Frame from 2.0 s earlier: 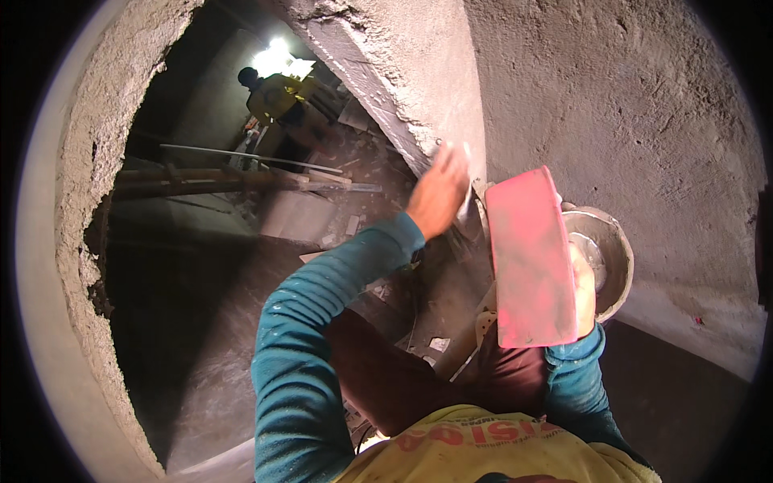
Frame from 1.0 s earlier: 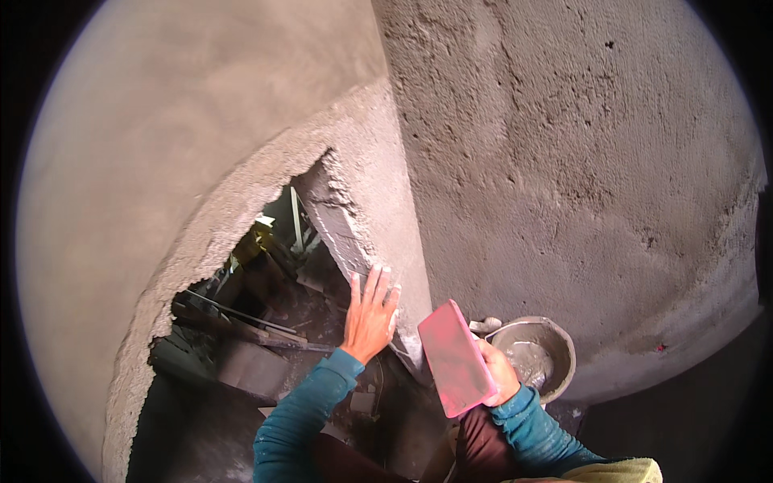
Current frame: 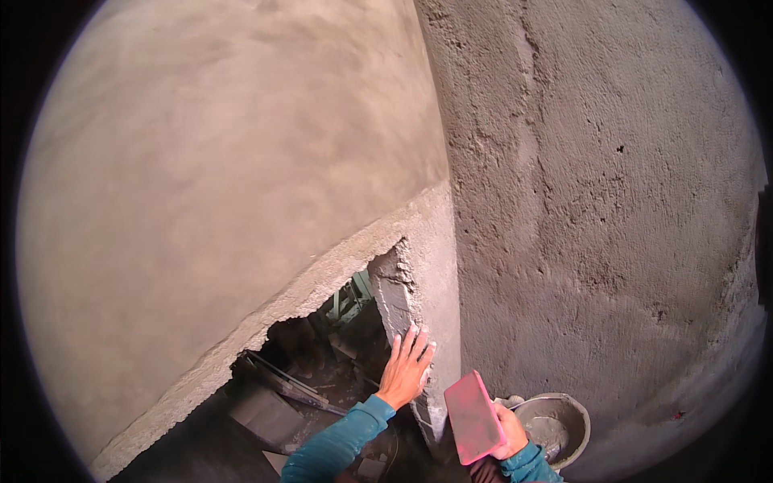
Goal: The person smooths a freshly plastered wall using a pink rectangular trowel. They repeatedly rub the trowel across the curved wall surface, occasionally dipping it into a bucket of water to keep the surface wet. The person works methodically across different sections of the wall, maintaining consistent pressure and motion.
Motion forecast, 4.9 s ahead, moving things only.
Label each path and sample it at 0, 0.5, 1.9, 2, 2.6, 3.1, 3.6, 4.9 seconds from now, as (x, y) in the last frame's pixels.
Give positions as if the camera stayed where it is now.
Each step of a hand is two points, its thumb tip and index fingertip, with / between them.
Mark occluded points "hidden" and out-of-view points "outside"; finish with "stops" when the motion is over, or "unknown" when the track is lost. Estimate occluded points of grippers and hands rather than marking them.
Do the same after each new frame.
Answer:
pink rectangular trowel: (473, 418) (467, 416) (366, 246) (340, 274) (348, 285) (328, 286) (334, 265) (356, 274)
left hand: (425, 373)/(434, 344) (424, 369)/(427, 345) (300, 378)/(292, 357) (290, 370)/(283, 349) (260, 344)/(256, 324) (266, 343)/(262, 320) (272, 345)/(266, 323) (276, 336)/(271, 318)
right hand: (486, 405)/(469, 399) (473, 405)/(464, 395) (376, 227)/(361, 199) (348, 267)/(327, 245) (355, 281)/(331, 255) (340, 284)/(314, 259) (346, 262)/(325, 232) (363, 267)/(346, 243)

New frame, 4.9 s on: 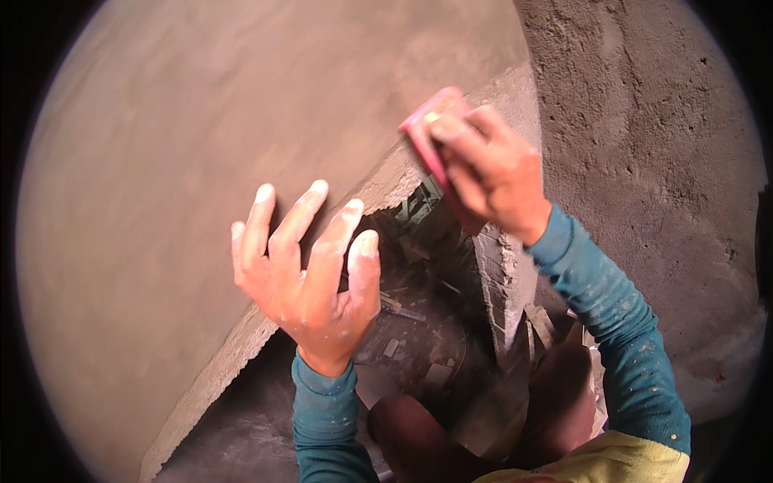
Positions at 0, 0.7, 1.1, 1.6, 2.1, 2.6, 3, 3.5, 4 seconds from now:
pink rectangular trowel: (449, 155) (384, 156) (365, 105) (297, 130) (321, 35) outside outside (434, 1) outside
left hand: (361, 235)/(354, 213) (324, 279)/(317, 256) (305, 268)/(287, 235) (312, 254)/(297, 221) (311, 242)/(298, 211) (316, 236)/(305, 205) (303, 237)/(292, 209) (306, 230)/(297, 201) (318, 216)/(312, 184)
right hand: (455, 147)/(435, 119) (392, 154)/(351, 116) (369, 77)/(342, 44) (309, 136)/(271, 114) (318, 11)/outside outside outside outside outside

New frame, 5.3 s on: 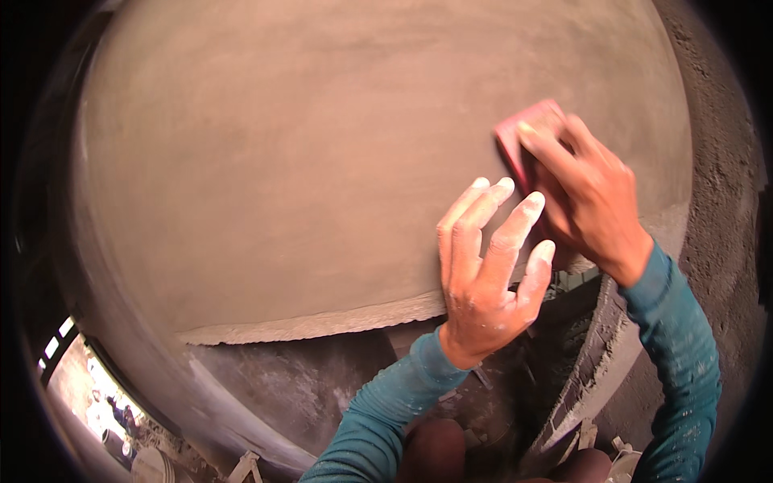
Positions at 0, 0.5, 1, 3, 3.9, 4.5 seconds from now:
pink rectangular trowel: (541, 167) (469, 202) (297, 132) (320, 255) (277, 221) (286, 242)
left hand: (534, 248)/(533, 205) (511, 262)/(446, 190) (300, 114)/(305, 71) (299, 249)/(313, 210) (273, 202)/(283, 168) (277, 217)/(283, 184)
right hand: (550, 166)/(530, 135) (461, 199)/(459, 175) (538, 290)/(529, 264) (501, 271)/(502, 307) (514, 265)/(502, 290) (518, 264)/(503, 285)

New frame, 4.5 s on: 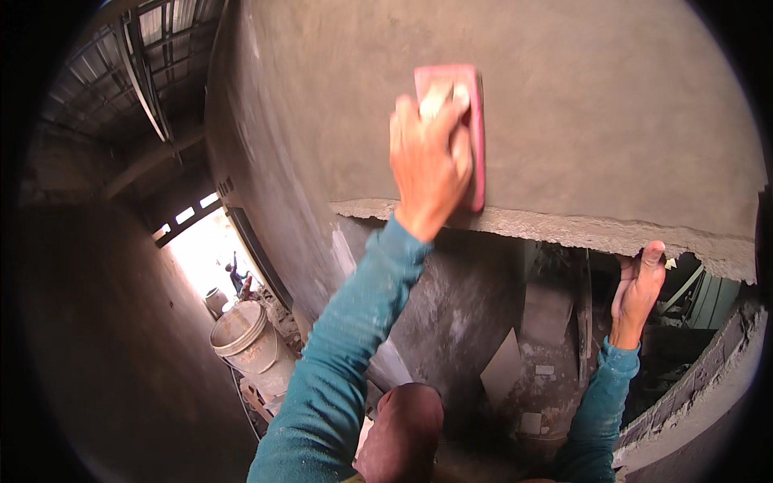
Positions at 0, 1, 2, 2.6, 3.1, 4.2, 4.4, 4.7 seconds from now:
pink rectangular trowel: (453, 135) (476, 70) (531, 84) (573, 110) (555, 141) (575, 156) (656, 122) (666, 122)
left hand: (448, 112)/(457, 84) (484, 67)/(497, 38) (544, 77)/(557, 56) (578, 95)/(590, 75) (560, 142)/(580, 119) (585, 166)/(605, 148) (656, 143)/(674, 128) (678, 148)/(693, 136)
right hand: (659, 242)/(640, 259) (654, 241)/(635, 271) (645, 236)/(628, 270) (643, 237)/(628, 271) (640, 235)/(625, 272) (635, 237)/(620, 275) (633, 235)/(619, 273) (628, 235)/(617, 271)

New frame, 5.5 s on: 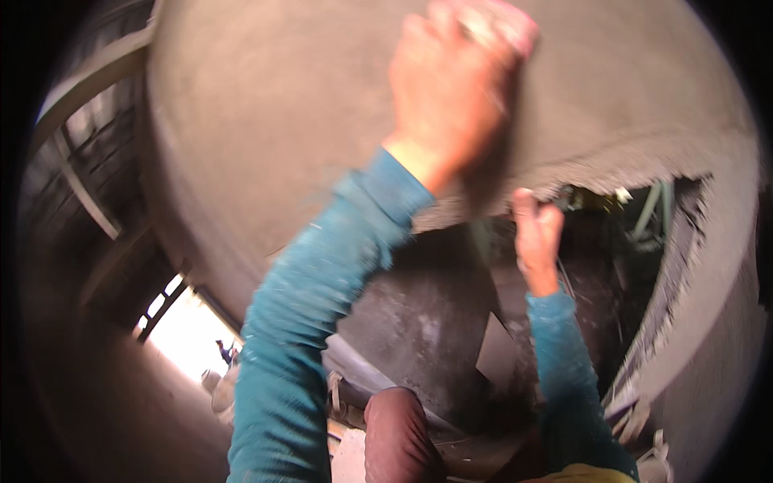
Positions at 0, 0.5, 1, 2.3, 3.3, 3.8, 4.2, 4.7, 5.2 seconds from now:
pink rectangular trowel: (481, 75) (355, 132) (298, 176) (191, 114) (179, 47) (168, 51) (230, 26) hidden hidden
left hand: (497, 78)/(506, 60) (340, 125)/(344, 105) (288, 163)/(287, 146) (190, 118)/(190, 105) (179, 48)/(178, 36) (171, 49)/(173, 39) (223, 23)/outside (202, 11)/outside (199, 29)/(215, 20)
right hand: (522, 191)/(527, 228) (548, 188)/(547, 221) (564, 187)/(550, 202) (362, 298)/(386, 293) outside outside (227, 57)/(240, 18) unknown

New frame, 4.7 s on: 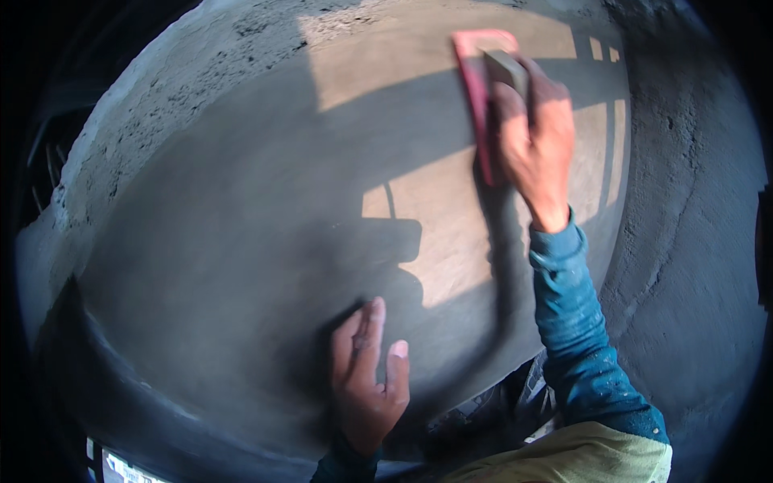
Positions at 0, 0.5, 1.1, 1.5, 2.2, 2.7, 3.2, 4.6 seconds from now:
pink rectangular trowel: (495, 99) (537, 81) (544, 159) (566, 171) (590, 114) (566, 205) (590, 229) (554, 286)
left hand: (399, 349)/(382, 305) (363, 360)/(344, 326) (432, 325)/(422, 281) (451, 314)/(432, 270) (463, 287)/(424, 248) (453, 287)/(417, 249) (460, 283)/(418, 248) (472, 276)/(438, 232)
right hand: (484, 113)/(499, 75) (537, 81)/(543, 61) (554, 158)/(564, 133) (574, 167)/(582, 147) (593, 116)/(600, 104) (575, 205)/(586, 189) (593, 217)/(600, 209) (556, 288)/(566, 281)

